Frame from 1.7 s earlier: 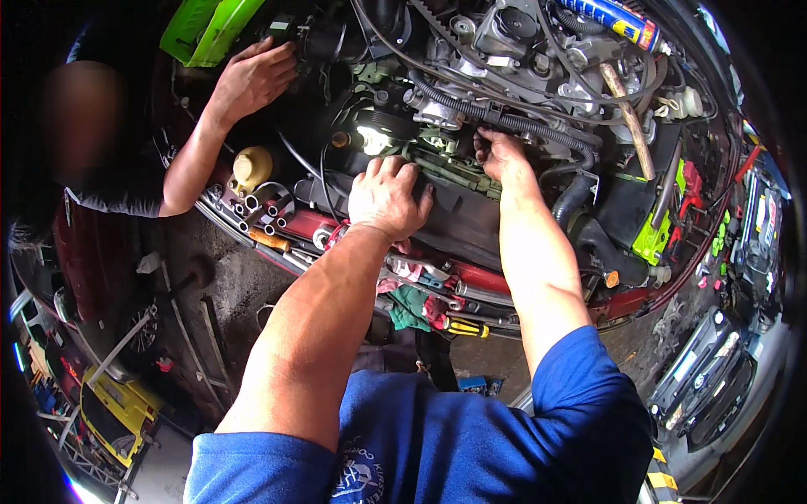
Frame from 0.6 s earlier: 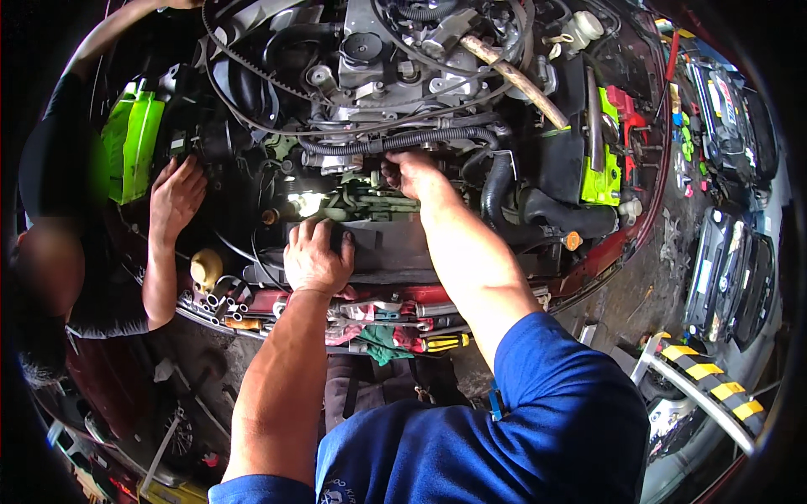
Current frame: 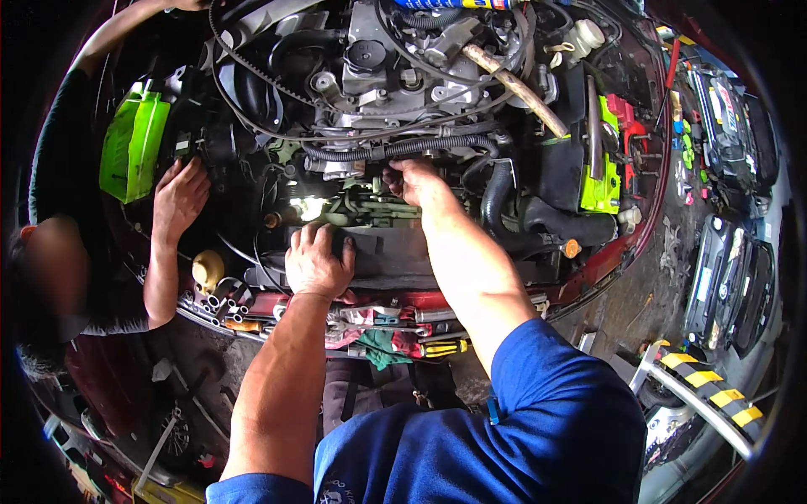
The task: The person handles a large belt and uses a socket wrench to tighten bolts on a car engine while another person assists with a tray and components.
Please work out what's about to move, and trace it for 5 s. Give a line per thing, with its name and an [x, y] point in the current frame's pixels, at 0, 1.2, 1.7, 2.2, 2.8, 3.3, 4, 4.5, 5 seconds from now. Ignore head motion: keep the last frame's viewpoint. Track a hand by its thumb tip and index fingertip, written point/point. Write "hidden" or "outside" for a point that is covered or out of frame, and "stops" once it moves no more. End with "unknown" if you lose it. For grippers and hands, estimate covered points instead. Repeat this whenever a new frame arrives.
small dark bolt: hidden hidden hidden [393, 171] [366, 189] [340, 214] hidden hidden hidden
left hand: [347, 239]/[330, 224] [341, 240]/[329, 225] [341, 240]/[328, 225] [346, 240]/[329, 223] [347, 234]/[332, 214] [341, 232]/[338, 216] [344, 231]/[338, 225] [348, 232]/[339, 223] [193, 155]/[193, 157]
right hand: [391, 158]/[388, 160] [383, 157]/[384, 158] [385, 156]/[384, 158] [392, 153]/[390, 157] [369, 195]/[366, 193] [344, 220]/[348, 219] [449, 138]/[446, 137] [451, 137]/[451, 132] [443, 137]/[439, 137]

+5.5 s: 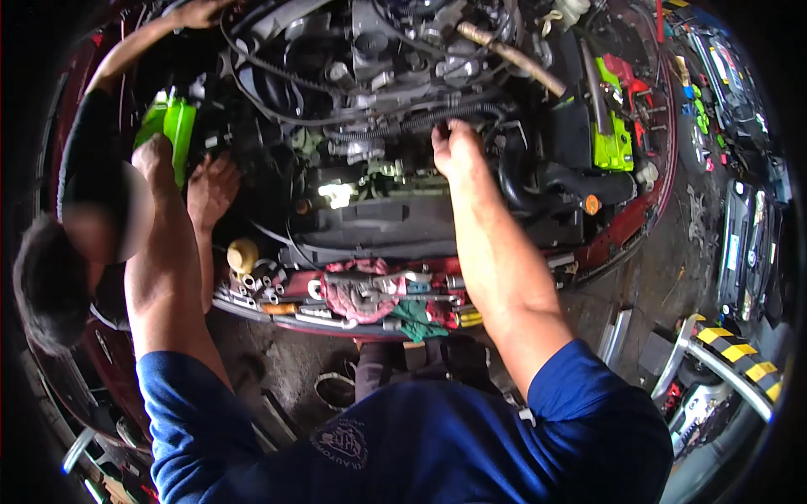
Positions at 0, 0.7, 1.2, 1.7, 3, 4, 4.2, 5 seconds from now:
chrome socket with short extension: hidden hidden hidden [311, 306] [293, 321] [411, 271] [426, 217] [459, 154]
left hand: [138, 146]/[136, 160] [321, 307]/[307, 302] [328, 311]/[322, 309] [319, 305]/[310, 304] [311, 321]/[279, 310] [408, 279]/[410, 259] [418, 235]/[412, 218] [383, 207]/[361, 196]
right hand: [432, 114]/[438, 108] [442, 110]/[443, 104] [449, 117]/[443, 117] [456, 223]/[451, 223] [409, 312]/[404, 310] [417, 274]/[411, 257] [431, 226]/[420, 212] [455, 142]/[448, 143]

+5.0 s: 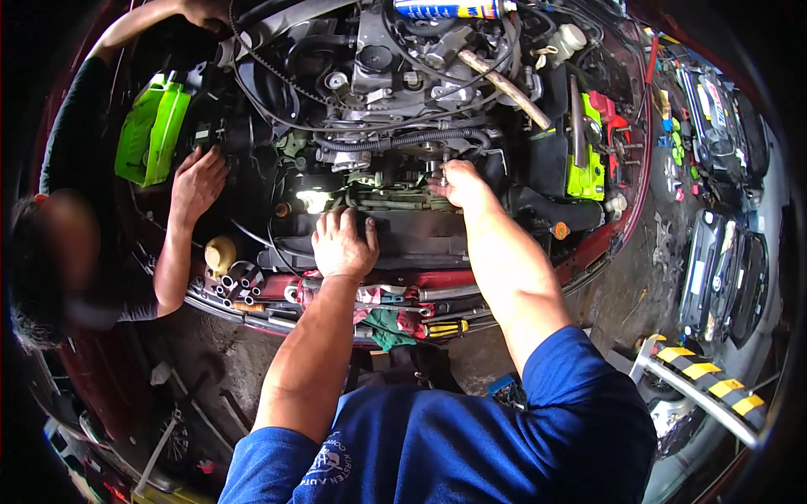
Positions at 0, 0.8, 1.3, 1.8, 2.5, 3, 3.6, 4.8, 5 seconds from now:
chrome socket with short extension: [445, 174] [444, 174] [453, 173] [453, 174] [448, 177] [427, 170] [448, 172] stops
left hand: [371, 218]/[350, 205] [376, 218]/[357, 209] [378, 218]/[359, 210] [376, 222]/[357, 213] [376, 225]/[361, 220] [364, 218]/[344, 211] [385, 217]/[369, 213] [382, 222]/[364, 209] [378, 221]/[358, 208]
right hand: [443, 162]/[436, 162] [442, 168]/[443, 170] [448, 164]/[447, 166] [456, 164]/[452, 166] [447, 168]/[447, 167] [425, 169]/[426, 171] [454, 180]/[457, 181] [448, 169]/[451, 173] [447, 167]/[448, 171]

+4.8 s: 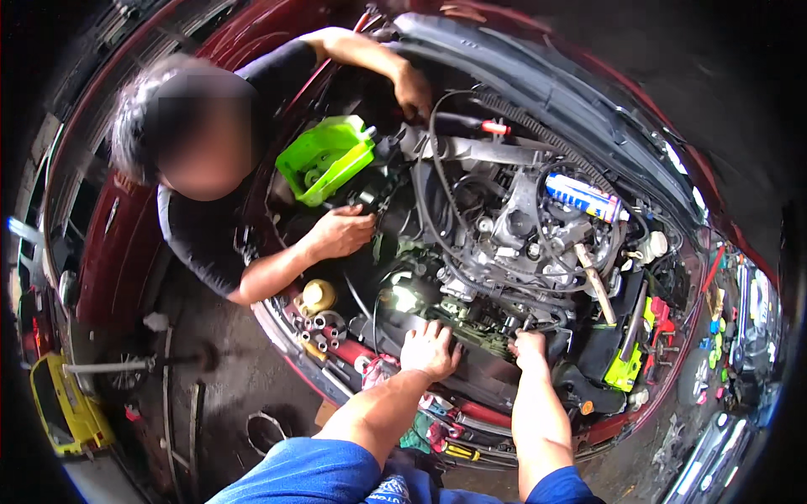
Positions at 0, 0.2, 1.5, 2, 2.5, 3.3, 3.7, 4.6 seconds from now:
chrome socket with short extension: [521, 331] [521, 330] hidden hidden hidden hidden hidden [420, 264]
right hand: [518, 327]/[519, 331] [519, 325]/[518, 328] [525, 310]/[525, 315] [532, 312]/[528, 314] [514, 306]/[510, 314] [535, 305]/[532, 305] [533, 302]/[532, 298] [415, 269]/[420, 268]

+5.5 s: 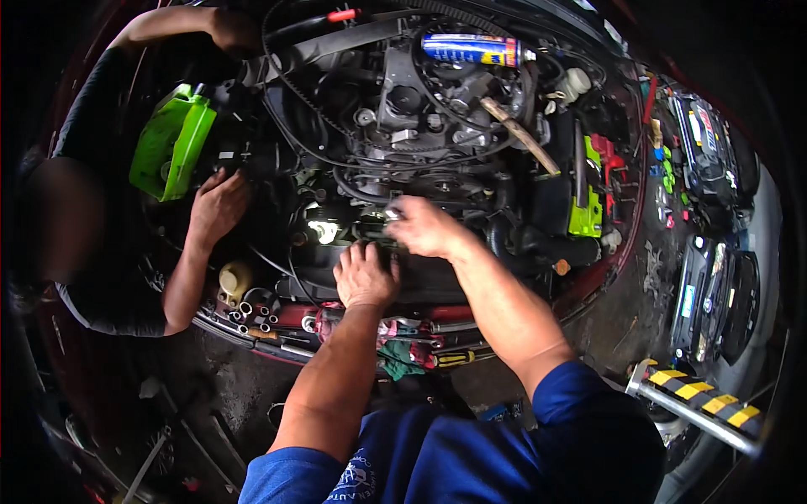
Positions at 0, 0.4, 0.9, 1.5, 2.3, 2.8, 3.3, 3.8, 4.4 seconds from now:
chrome socket with short extension: [393, 214] [460, 214] [454, 210] [455, 212] [461, 211] [456, 213] stops
left hand: [394, 257]/[372, 246] [397, 253]/[378, 244] [397, 254]/[376, 245] [396, 256]/[375, 246] [398, 254]/[377, 243] [396, 257]/[376, 247] [398, 256]/[379, 246] [394, 255]/[375, 247] [398, 243]/[379, 231]
right hand: [390, 227]/[386, 217] [455, 210]/[450, 212] [457, 193]/[453, 195] [458, 189]/[453, 192] [456, 195]/[454, 198] stops

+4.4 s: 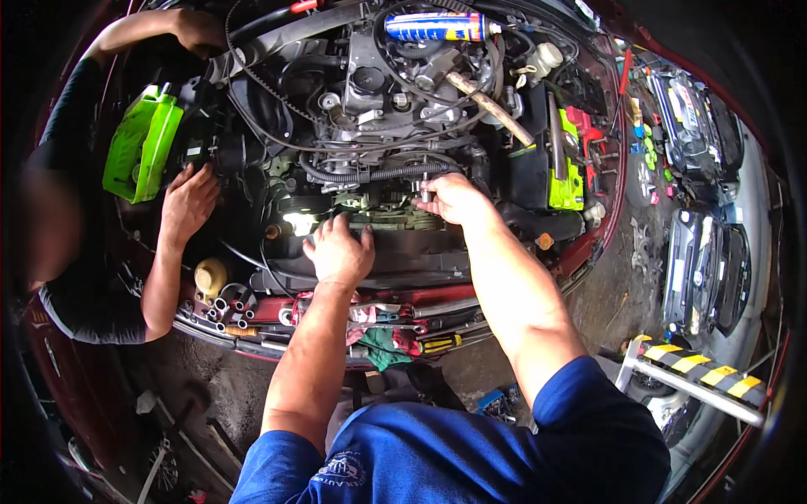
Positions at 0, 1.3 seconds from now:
left hand: [368, 227]/[348, 216] [426, 174]/[428, 167]

